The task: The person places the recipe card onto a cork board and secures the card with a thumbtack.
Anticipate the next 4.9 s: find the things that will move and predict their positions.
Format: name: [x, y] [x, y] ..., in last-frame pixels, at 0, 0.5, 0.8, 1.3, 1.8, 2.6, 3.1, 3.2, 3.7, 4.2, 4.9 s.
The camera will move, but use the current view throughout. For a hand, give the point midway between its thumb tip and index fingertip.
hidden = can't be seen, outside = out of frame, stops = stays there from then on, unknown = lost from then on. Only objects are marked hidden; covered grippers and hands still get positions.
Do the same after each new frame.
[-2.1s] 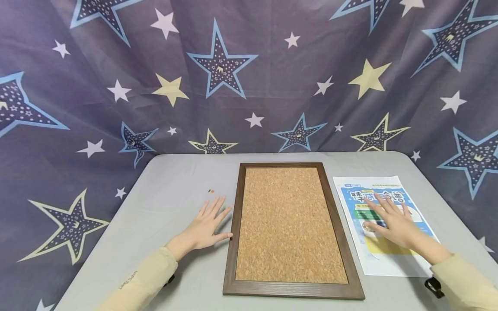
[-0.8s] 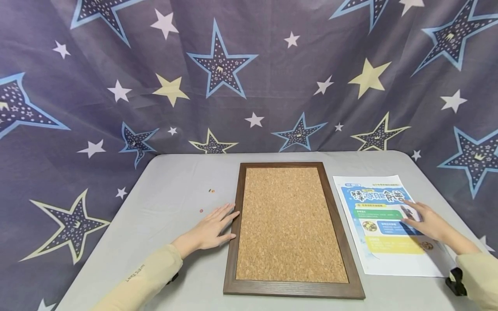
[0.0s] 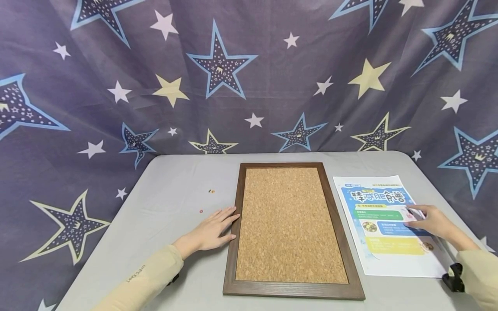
colorful printed recipe sheet: [385, 224] [385, 223] [385, 223] [386, 222] [390, 219] [381, 212] [366, 211] [360, 212] [331, 214] [308, 216] [289, 219]
right hand: [400, 216] [403, 215] [410, 214] [415, 212] [419, 211] [408, 204] [389, 204] [386, 204] [355, 206] [336, 207] [318, 207]

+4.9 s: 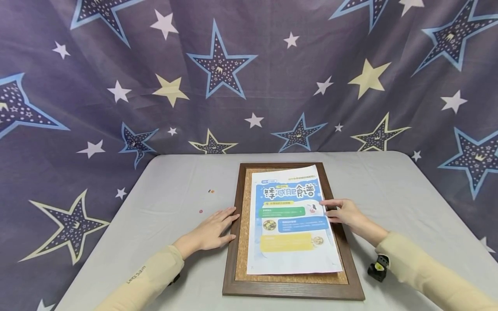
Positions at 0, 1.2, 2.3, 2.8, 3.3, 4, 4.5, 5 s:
right hand: [318, 207] [315, 211] [315, 212] [312, 215] [310, 220] [312, 224] [312, 225] unknown

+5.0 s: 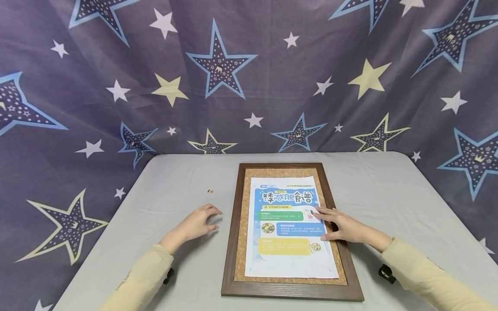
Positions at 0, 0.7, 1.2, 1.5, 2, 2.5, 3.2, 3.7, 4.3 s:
small bluish thumbtack: hidden [207, 220] [209, 220] [209, 220] [209, 222] [213, 221] [232, 208] [247, 199] [267, 189]
left hand: [216, 220] [208, 220] [206, 222] [205, 222] [205, 223] [208, 220] [228, 206] [243, 196] [263, 188]

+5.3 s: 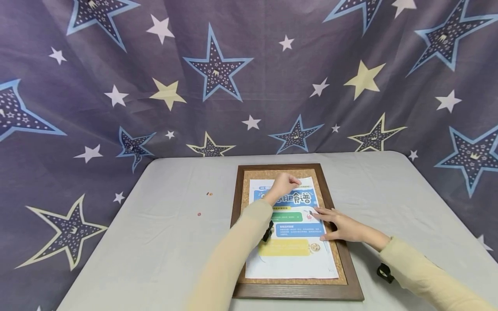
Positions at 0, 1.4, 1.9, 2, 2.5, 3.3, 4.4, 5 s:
small bluish thumbtack: [300, 185] [309, 186] [310, 187] [310, 187] [310, 187] hidden hidden hidden
left hand: [296, 184] [305, 185] [307, 185] [307, 186] [305, 186] [305, 184] [301, 185] [293, 188]

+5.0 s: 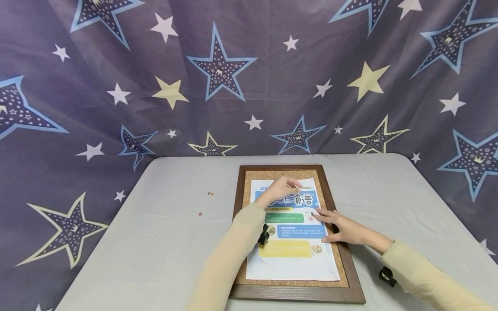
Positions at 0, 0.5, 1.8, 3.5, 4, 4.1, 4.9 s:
left hand: [295, 189] [280, 187] [230, 195] [198, 213] stops

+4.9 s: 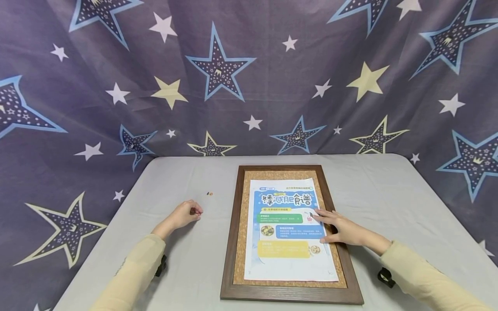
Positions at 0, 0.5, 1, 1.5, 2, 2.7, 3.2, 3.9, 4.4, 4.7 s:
pink thumbtack: [198, 213] [199, 213] [199, 214] [200, 213] [204, 212] [221, 203] [234, 197] [247, 194] [251, 190] [253, 190]
left hand: [196, 215] [197, 215] [197, 214] [196, 212] [201, 211] [217, 202] [230, 197] [244, 193] [247, 189] [248, 189]

